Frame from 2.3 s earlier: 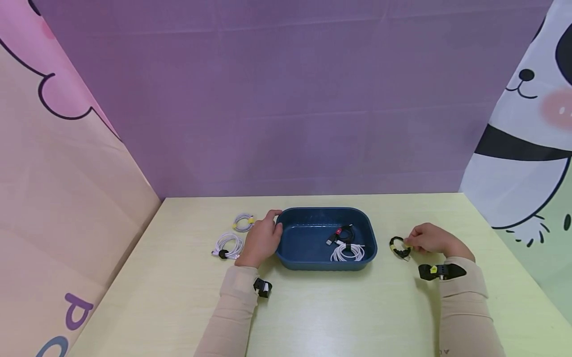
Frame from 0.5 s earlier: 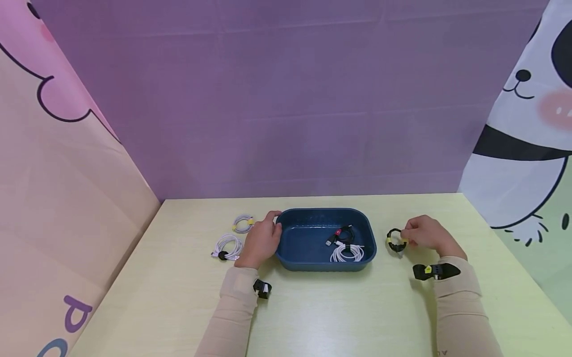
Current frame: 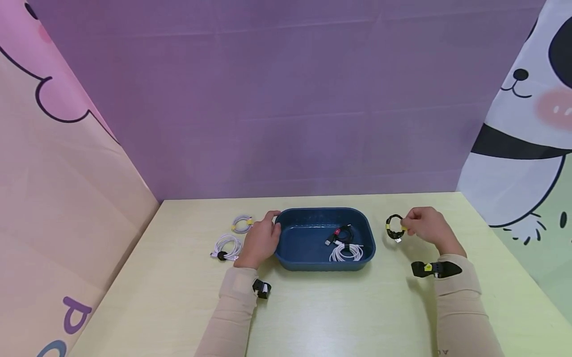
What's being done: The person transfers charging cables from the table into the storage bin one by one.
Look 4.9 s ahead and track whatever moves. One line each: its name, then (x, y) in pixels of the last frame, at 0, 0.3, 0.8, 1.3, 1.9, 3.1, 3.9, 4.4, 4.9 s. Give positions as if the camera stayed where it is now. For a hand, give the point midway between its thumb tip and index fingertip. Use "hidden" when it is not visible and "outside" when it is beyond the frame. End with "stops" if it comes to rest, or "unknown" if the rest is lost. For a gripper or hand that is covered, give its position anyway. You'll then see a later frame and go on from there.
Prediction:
black coiled cable with yellow ties: (396, 227) (399, 226) (395, 224) (395, 224) (392, 221) (385, 216) (375, 213) (367, 213) (358, 216)
right hand: (393, 224) (393, 219) (390, 216) (389, 215) (388, 215) (382, 209) (372, 206) (364, 207) (355, 208)

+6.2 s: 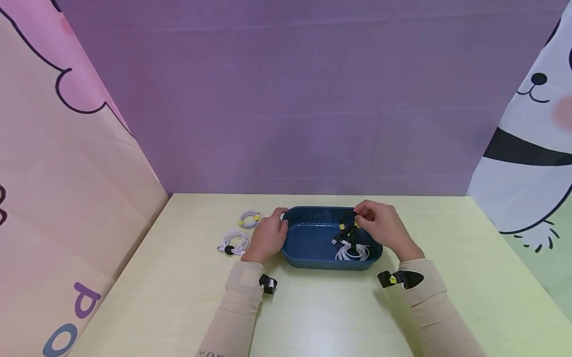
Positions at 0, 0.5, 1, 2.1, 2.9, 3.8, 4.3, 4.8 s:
black coiled cable with yellow ties: (349, 226) (344, 229) (338, 234) (330, 244) (327, 249) stops
right hand: (345, 216) (339, 219) (333, 225) (324, 234) (319, 240) (320, 243) (319, 244) (331, 227)

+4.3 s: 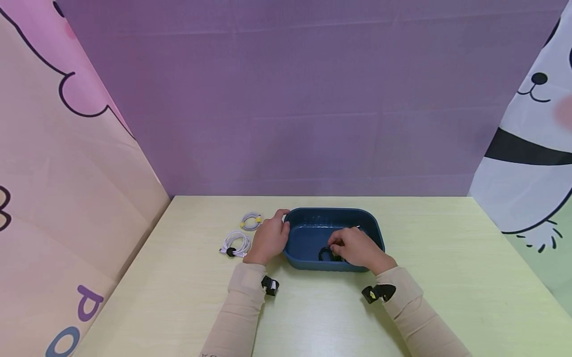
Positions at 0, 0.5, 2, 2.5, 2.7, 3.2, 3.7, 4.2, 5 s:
left hand: (282, 215) (282, 215) (282, 215) (282, 215) (282, 215) (282, 214) (261, 213) (233, 221) (226, 235)
right hand: (321, 245) (333, 228) (366, 231) stops

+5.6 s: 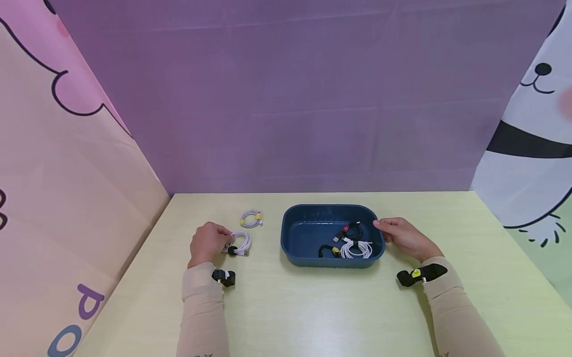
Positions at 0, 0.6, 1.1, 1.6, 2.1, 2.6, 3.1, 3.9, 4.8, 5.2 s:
white coiled cable with black strap: (239, 243) (239, 243) (239, 243) (241, 237) (240, 227) (244, 224) (246, 225) (248, 220) (254, 215) (255, 214)
left hand: (227, 236) (225, 236) (227, 235) (232, 229) (230, 217) (233, 215) (236, 216) (235, 211) (241, 205) (241, 203)

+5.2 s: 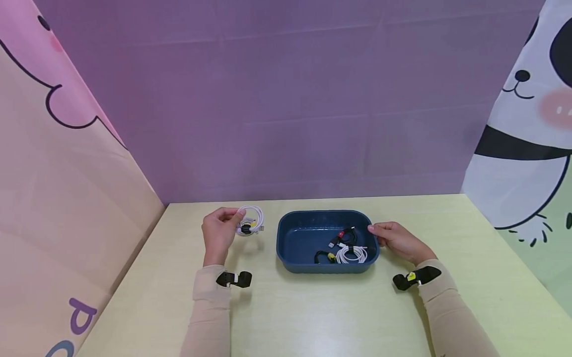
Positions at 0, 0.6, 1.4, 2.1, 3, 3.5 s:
white coiled cable with black strap: (250, 220) (258, 218) (267, 218) (271, 216) (277, 216) (281, 217)
left hand: (237, 210) (244, 208) (253, 207) (257, 206) (262, 207) (266, 209)

